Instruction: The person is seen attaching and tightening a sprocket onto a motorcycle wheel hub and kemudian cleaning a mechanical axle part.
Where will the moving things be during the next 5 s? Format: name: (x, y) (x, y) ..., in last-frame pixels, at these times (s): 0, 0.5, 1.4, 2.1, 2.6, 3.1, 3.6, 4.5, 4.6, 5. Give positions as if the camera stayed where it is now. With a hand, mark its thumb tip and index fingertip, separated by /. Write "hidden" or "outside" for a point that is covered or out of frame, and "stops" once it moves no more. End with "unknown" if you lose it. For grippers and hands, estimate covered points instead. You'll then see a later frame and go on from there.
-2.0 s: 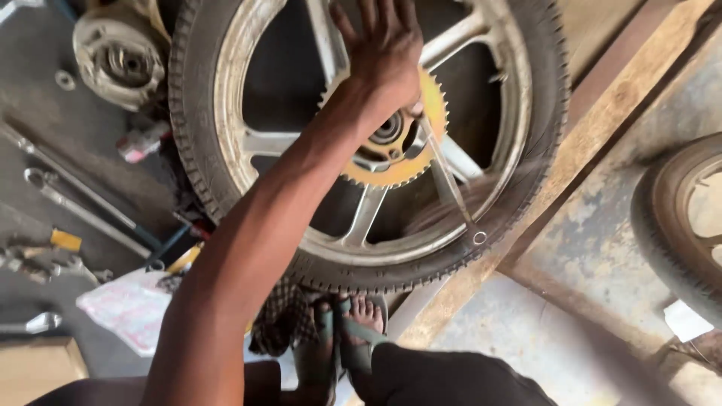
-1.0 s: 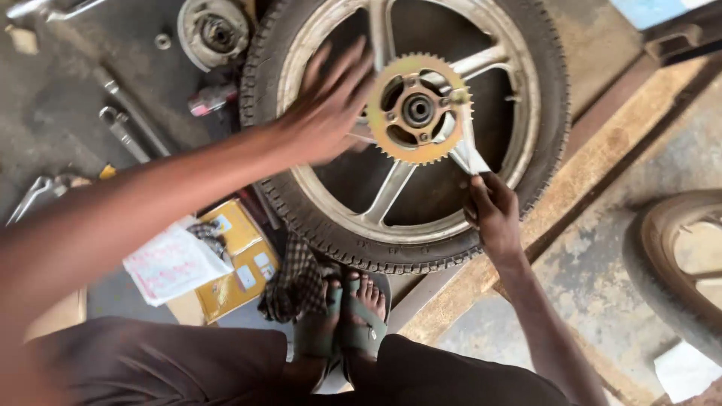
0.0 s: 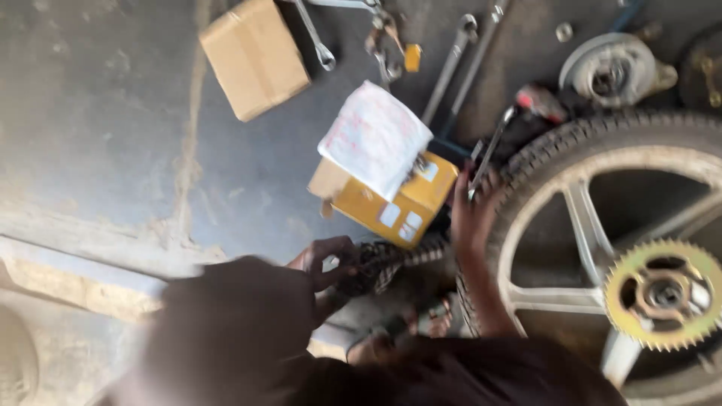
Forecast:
slim silver ring spanner: (492, 150) (511, 114) stops
dirty checkered rag: (386, 263) (481, 258) (487, 153) (532, 224) (487, 217) (479, 209) (505, 218) (498, 195) (492, 191) (477, 239)
short metal axle sleeve with collar: (373, 41) (362, 62) (481, 162) (549, 203) (530, 213) (548, 206) (561, 180) (575, 171) (563, 167) (564, 175)
left hand: (356, 300)/(348, 270) (387, 71)/(370, 49) (469, 177)/(472, 167) (494, 213)/(490, 195) (490, 221)/(482, 216) (513, 205)/(501, 207) (513, 169)/(504, 186) (510, 180)/(508, 186) (502, 180)/(503, 185) (507, 176)/(502, 185)
right hand: (462, 178)/(480, 173) (509, 255)/(513, 247) (527, 200)/(544, 180) (580, 228)/(575, 220) (521, 225)/(526, 218) (518, 219)/(525, 202) (537, 230)/(535, 227) (515, 205)/(532, 187) (505, 203)/(512, 191) (519, 238)/(536, 232)

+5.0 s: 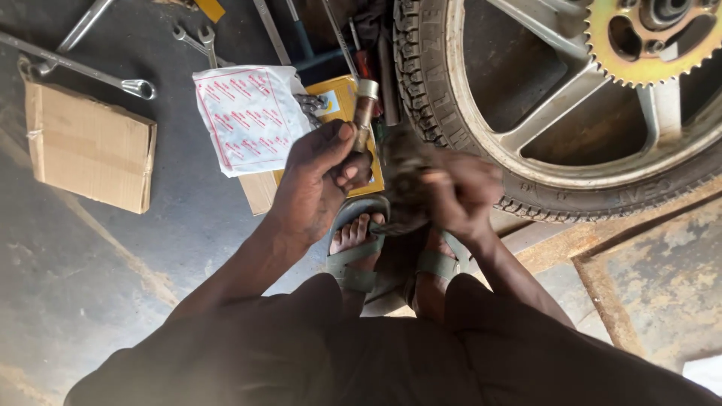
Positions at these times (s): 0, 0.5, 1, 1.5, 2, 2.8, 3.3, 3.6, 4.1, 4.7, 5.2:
dirty checkered rag: (406, 180) (400, 174) (381, 127) (396, 186) (389, 165) (434, 171) (386, 123) (394, 137) (438, 146) (396, 130) (437, 132)
short metal axle sleeve with collar: (363, 115) (366, 106) (355, 90) (355, 98) (345, 123) (332, 132) (343, 134) (365, 149) (377, 144) (370, 144) (383, 144)
left hand: (345, 132)/(355, 140) (336, 124)/(344, 144) (331, 124)/(348, 131) (329, 128)/(337, 130) (348, 159)/(364, 121) (333, 161)/(338, 139) (352, 153)/(352, 140) (349, 140)/(353, 154) (364, 150)/(364, 137) (365, 129)/(364, 152) (368, 141)/(369, 145)
right hand: (416, 174)/(423, 160) (402, 154)/(395, 131) (363, 168)/(359, 128) (433, 176)/(421, 145) (374, 178)/(381, 127) (463, 144)/(457, 128) (369, 162)/(377, 125) (381, 170)/(395, 134) (467, 140)/(444, 128) (386, 158)/(395, 153) (465, 106)/(467, 85)

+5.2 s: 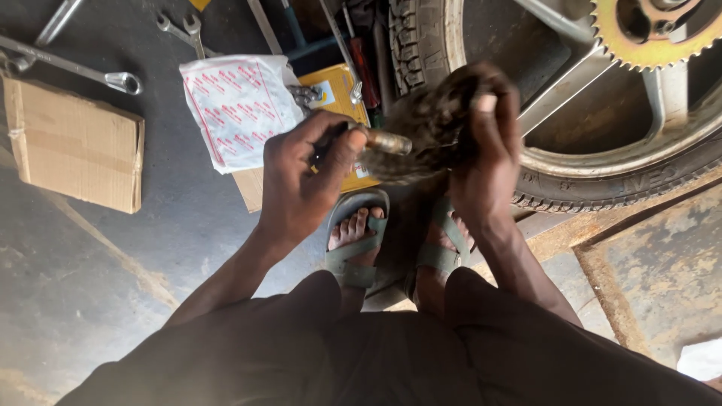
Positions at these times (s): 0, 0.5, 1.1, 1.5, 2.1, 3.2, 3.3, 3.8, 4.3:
dirty checkered rag: (438, 126) (379, 149) (376, 112) (391, 173) (400, 96) (384, 121) (379, 122) (386, 133) (367, 157)
short metal axle sleeve with collar: (380, 140) (375, 131) (382, 137) (386, 140) (367, 129) (354, 131) (350, 131) (356, 136) (335, 143)
left hand: (364, 138)/(366, 141) (366, 123)/(363, 142) (362, 127)/(359, 146) (371, 137)/(368, 151) (356, 124)/(359, 143) (335, 117)/(341, 136) (336, 117)/(341, 134) (333, 120)/(339, 144) (323, 120)/(324, 139)
right hand: (467, 98)/(469, 75) (395, 141)/(403, 132) (376, 157)/(374, 147) (408, 126)/(411, 129) (421, 147)/(414, 150) (376, 145)/(377, 117) (374, 142)/(373, 121) (407, 101)/(404, 110) (360, 156)/(354, 134)

